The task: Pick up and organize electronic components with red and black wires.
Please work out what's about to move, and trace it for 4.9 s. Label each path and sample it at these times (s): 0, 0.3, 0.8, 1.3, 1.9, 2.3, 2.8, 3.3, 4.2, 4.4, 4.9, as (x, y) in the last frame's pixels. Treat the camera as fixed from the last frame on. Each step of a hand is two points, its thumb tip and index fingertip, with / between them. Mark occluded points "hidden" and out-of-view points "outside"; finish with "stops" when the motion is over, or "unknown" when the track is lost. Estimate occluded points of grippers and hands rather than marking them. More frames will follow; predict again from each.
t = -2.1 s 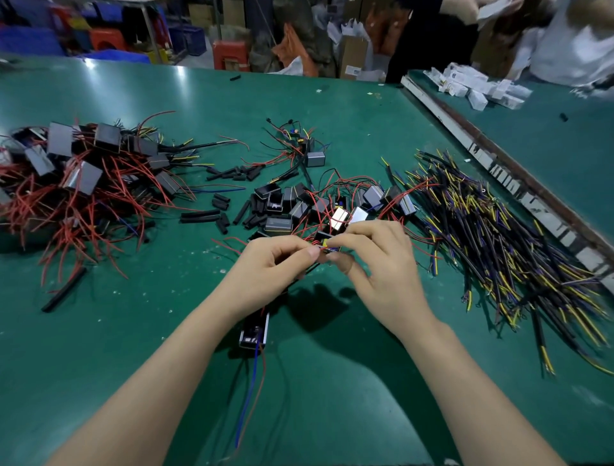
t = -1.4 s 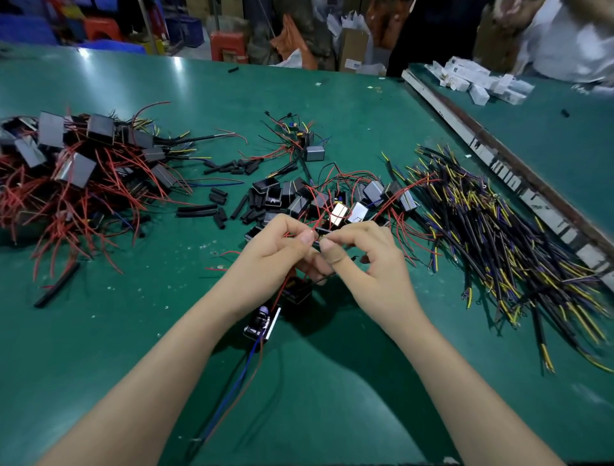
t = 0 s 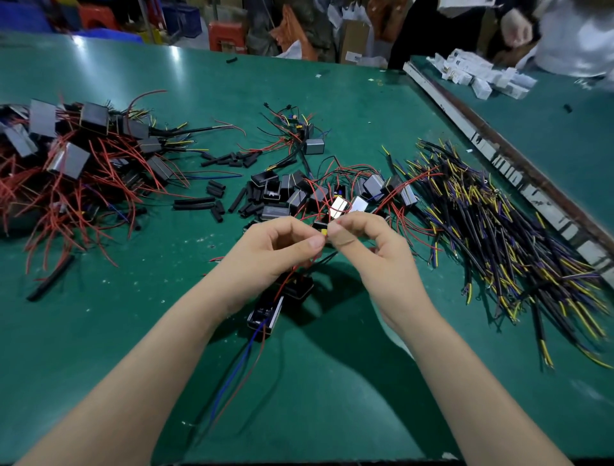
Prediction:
pair of black modules joined by red and black wires: (280, 301) (279, 303) (279, 305) (276, 305) (265, 315) (262, 311) (266, 307) (264, 317) (268, 310) (265, 311) (264, 316)
left hand: (323, 242)/(324, 244) (321, 237)/(330, 243) (320, 240)/(325, 236) (319, 240)/(328, 243) (327, 244)/(326, 253) (318, 228)/(324, 238) (326, 233)/(332, 244) (335, 245)/(336, 251) (326, 234)/(335, 246) (328, 239)/(330, 254) (329, 245)/(332, 248)
right hand: (325, 228)/(327, 231) (333, 226)/(331, 235) (324, 238)/(327, 241) (340, 223)/(339, 228) (342, 219)/(337, 253) (339, 229)/(331, 222) (344, 223)/(327, 230) (341, 222)/(339, 246) (342, 226)/(337, 213) (339, 230)/(333, 228) (345, 247)/(338, 263)

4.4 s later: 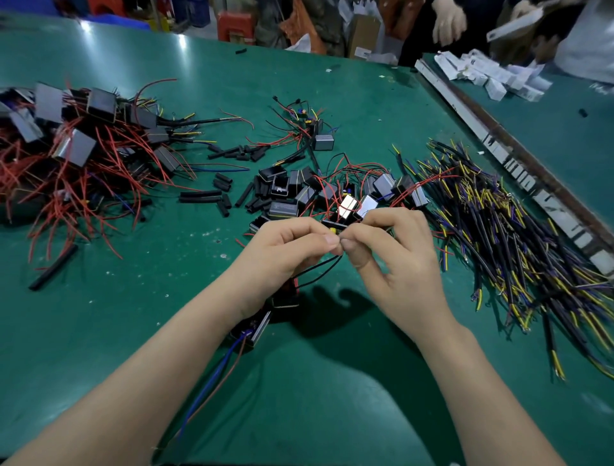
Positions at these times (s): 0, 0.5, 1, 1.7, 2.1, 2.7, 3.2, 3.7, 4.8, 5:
pair of black modules joined by red and black wires: (272, 311) (269, 316) (276, 311) (275, 308) (272, 307) (276, 301) (275, 298) (277, 306) (270, 308) (267, 309)
left hand: (339, 240)/(340, 255) (339, 246)/(341, 249) (335, 235)/(345, 250) (340, 240)/(344, 250) (331, 236)/(335, 246) (331, 222)/(335, 230) (331, 226)/(336, 221) (339, 233)/(343, 223) (334, 239)/(341, 254) (331, 247)/(336, 257)
right hand: (350, 231)/(344, 229) (355, 248)/(348, 265) (354, 229)/(354, 217) (349, 228)/(345, 240) (352, 231)/(339, 226) (352, 224)/(345, 226) (372, 220)/(364, 221) (353, 227)/(335, 229) (341, 238)/(341, 237) (337, 245)/(338, 250)

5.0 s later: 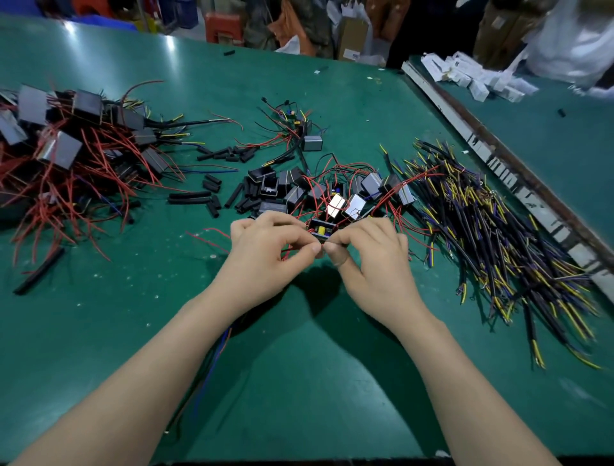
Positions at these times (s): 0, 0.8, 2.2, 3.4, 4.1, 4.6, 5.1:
left hand: (319, 246)/(324, 255) (311, 236)/(315, 253) (312, 241)/(314, 246) (320, 243)/(324, 248) (311, 234)/(326, 235) (310, 248)/(328, 253) (330, 251)/(333, 256)
right hand: (324, 243)/(326, 249) (320, 244)/(325, 239) (321, 234)/(324, 238) (336, 236)/(328, 221) (329, 229)/(327, 225) (340, 223)/(336, 219) (339, 225)/(343, 226)

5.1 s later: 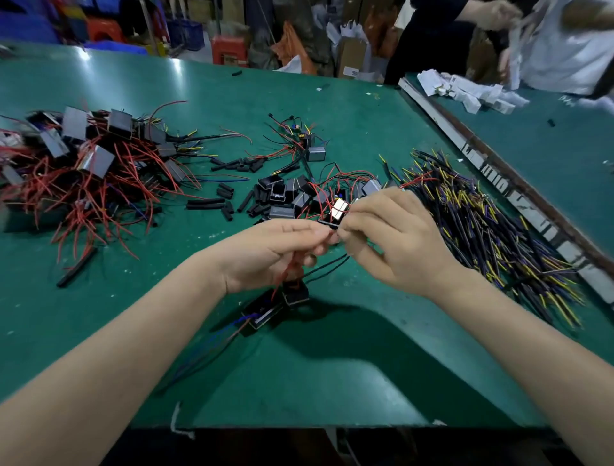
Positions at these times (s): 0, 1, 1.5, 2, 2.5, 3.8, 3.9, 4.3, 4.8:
pair of black modules joined by red and black wires: (278, 301) (272, 293) (285, 326) (269, 320) (274, 306) (266, 316) (265, 320) (260, 307) (259, 311)
left hand: (337, 241)/(340, 244) (314, 233)/(323, 237) (332, 249)/(333, 253) (330, 263)/(328, 268) (309, 271)/(305, 269) (333, 284)/(319, 276) (328, 279)/(317, 276) (318, 264)/(306, 264) (319, 258)/(309, 261)
right hand: (344, 219)/(347, 220) (357, 232)/(343, 222) (341, 222)/(335, 218) (331, 238)/(333, 239) (325, 275)/(330, 283) (336, 241)/(331, 238) (333, 245)/(331, 244) (324, 253)/(322, 278) (334, 251)/(322, 266)

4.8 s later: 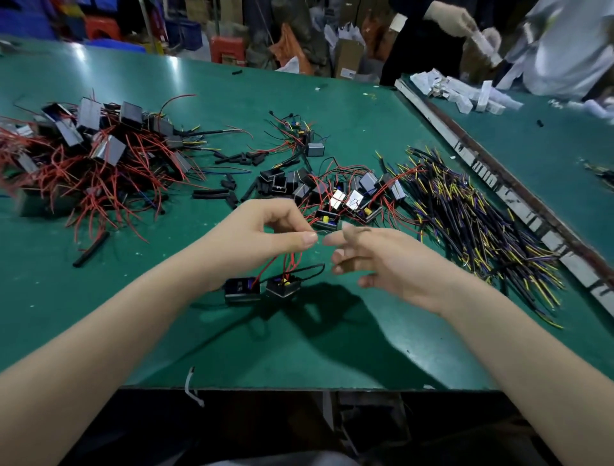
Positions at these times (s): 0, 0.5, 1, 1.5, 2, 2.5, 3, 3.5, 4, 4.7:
pair of black modules joined by red and black wires: (263, 287) (274, 298) (270, 302) (271, 289) (271, 289) (291, 308) (260, 295) (274, 286) (297, 278) (298, 266)
left hand: (319, 239)/(309, 242) (321, 238)/(323, 243) (327, 251)/(315, 248) (309, 241)/(296, 247) (312, 230)/(311, 234) (318, 229)/(313, 236) (322, 264)/(311, 258) (320, 242)/(310, 245) (328, 223)/(330, 222) (297, 212)/(300, 205)
right hand: (332, 234)/(321, 248) (347, 229)/(332, 216) (327, 231)/(328, 233) (316, 244)/(320, 260) (337, 232)/(324, 211) (327, 209)/(326, 205) (322, 247)/(318, 267) (336, 212)/(322, 251) (356, 240)/(347, 238) (352, 251)/(345, 245)

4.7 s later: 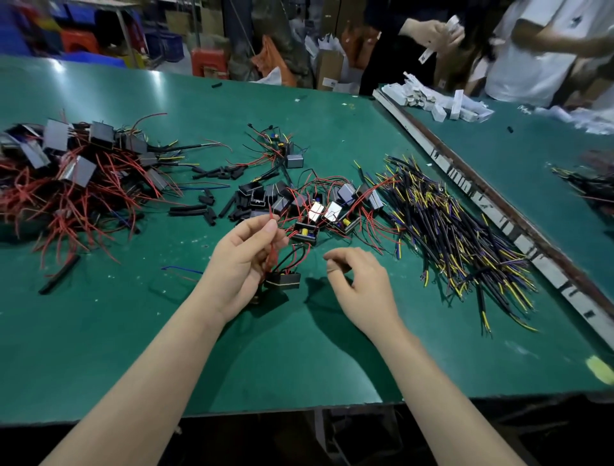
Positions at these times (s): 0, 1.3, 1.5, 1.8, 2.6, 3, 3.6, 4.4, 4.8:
pair of black modules joined by red and black wires: (274, 282) (255, 275) (258, 274) (260, 275) (263, 277) (266, 276) (268, 281) (264, 281) (250, 282)
black heat-shrink tube: (228, 206) (223, 207) (223, 208) (234, 202) (283, 176) (284, 168) (267, 184) (273, 211) (276, 211)
left hand: (272, 228)/(275, 220) (253, 227)/(252, 222) (268, 232)/(252, 220) (256, 223)/(253, 221) (266, 225)/(264, 223) (274, 226)/(268, 226) (276, 232)/(271, 216) (252, 223)/(262, 210) (247, 261)/(256, 256)
right hand: (330, 264)/(324, 258) (202, 206)/(212, 203) (236, 195)/(229, 195) (231, 195)/(232, 197) (287, 192)/(294, 161) (282, 180)/(303, 157) (268, 201)/(279, 156) (266, 236)/(280, 192) (268, 231)/(286, 186)

